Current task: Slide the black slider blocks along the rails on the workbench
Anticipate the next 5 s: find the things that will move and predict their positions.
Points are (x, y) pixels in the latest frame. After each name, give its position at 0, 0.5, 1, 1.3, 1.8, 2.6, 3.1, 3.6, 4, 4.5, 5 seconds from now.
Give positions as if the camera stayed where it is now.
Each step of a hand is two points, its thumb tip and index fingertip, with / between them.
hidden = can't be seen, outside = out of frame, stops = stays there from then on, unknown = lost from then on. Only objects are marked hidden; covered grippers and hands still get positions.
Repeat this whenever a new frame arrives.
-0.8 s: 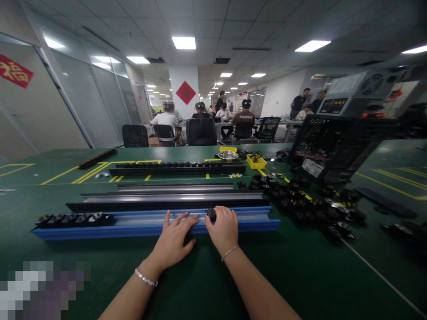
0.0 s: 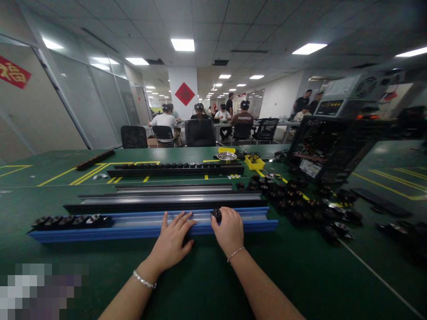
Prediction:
black slider block: (217, 215) (218, 215) (218, 215) (222, 214) (225, 214) (234, 214) (237, 215) (240, 214) (242, 213) (248, 214) (256, 213)
right hand: (215, 215)/(218, 210) (216, 215)/(219, 209) (218, 215)/(220, 210) (221, 215)/(222, 210) (224, 215)/(224, 211) (231, 216)/(234, 210) (235, 216)/(238, 210) (238, 215)/(241, 210) (241, 215)/(243, 210) (247, 216)/(247, 211) (255, 215)/(255, 210)

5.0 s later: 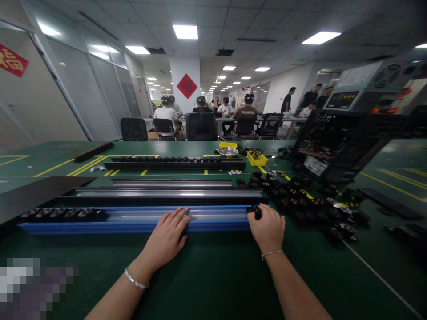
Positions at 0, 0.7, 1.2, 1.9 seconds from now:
black slider block: (256, 212) (275, 211) (291, 214) (287, 216)
left hand: (184, 234)/(193, 217) (183, 234)/(193, 217) (185, 234)/(192, 217) (137, 209)/(128, 200)
right hand: (255, 213)/(256, 208) (272, 211)/(273, 207) (285, 213)/(287, 213) (282, 216)/(288, 215)

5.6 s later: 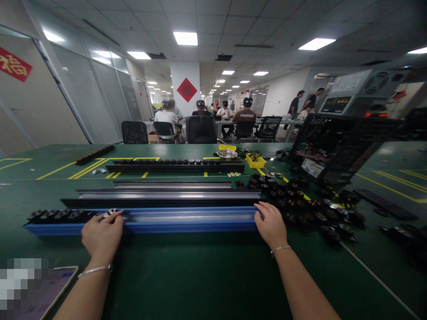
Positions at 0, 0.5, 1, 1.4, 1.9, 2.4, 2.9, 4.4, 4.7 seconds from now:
black slider block: (113, 214) (114, 214) (115, 214) (118, 213) (124, 214) (129, 216) (134, 215) (153, 214) (156, 214)
right hand: (258, 212)/(254, 204) (270, 207)/(267, 204) (279, 204)/(271, 205) (285, 200)/(277, 201) (269, 205)/(264, 202) (264, 212)/(259, 203) stops

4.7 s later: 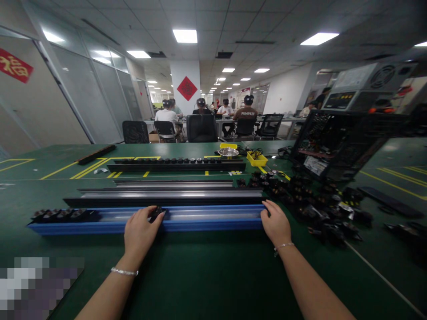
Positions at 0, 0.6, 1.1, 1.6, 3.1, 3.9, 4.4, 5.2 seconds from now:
black slider block: (157, 213) (160, 213) (162, 213) (166, 212) (174, 214) (178, 213) (182, 213) (185, 213)
left hand: (162, 213)/(155, 208) (163, 213)/(157, 208) (165, 214)/(158, 208) (166, 215)/(161, 209) (165, 215)/(165, 217) (170, 220)/(171, 218) (173, 222)/(175, 220) (175, 226)/(178, 219)

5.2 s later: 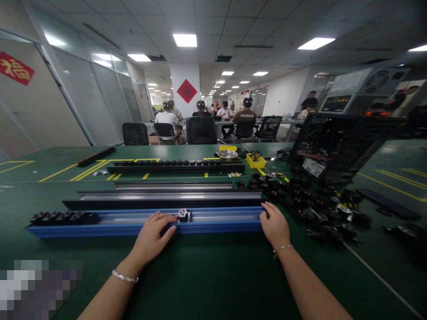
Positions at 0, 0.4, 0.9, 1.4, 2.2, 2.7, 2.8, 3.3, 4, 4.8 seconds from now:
black slider block: (184, 215) (185, 215) (189, 215) (191, 215) (193, 215) (192, 214) (192, 214) (194, 214) (201, 213) (206, 213)
left hand: (174, 228)/(177, 221) (176, 229)/(179, 221) (179, 232)/(183, 221) (180, 234)/(185, 222) (182, 238)/(187, 218) (181, 239)/(187, 220) (181, 239)/(187, 220) (181, 238)/(188, 218) (181, 238)/(188, 217) (180, 236)/(185, 216)
right hand: (265, 211)/(260, 204) (264, 211)/(260, 204) (264, 212)/(260, 204) (264, 212)/(260, 204) (224, 217)/(222, 205) (189, 219)/(193, 206) (189, 218)/(193, 206) (192, 216)/(194, 206) (199, 215)/(200, 206) (205, 215)/(206, 206)

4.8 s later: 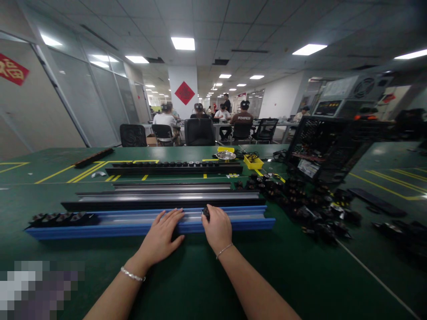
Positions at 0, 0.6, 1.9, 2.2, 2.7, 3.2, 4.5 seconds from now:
black slider block: (206, 212) (212, 212) (223, 213) (227, 213) (231, 213) (233, 212) (242, 212)
right hand: (205, 214)/(206, 206) (211, 213)/(213, 205) (222, 214)/(224, 208) (225, 213)/(227, 209) (229, 214)/(231, 210) (231, 213)/(233, 209) (240, 213)/(243, 209)

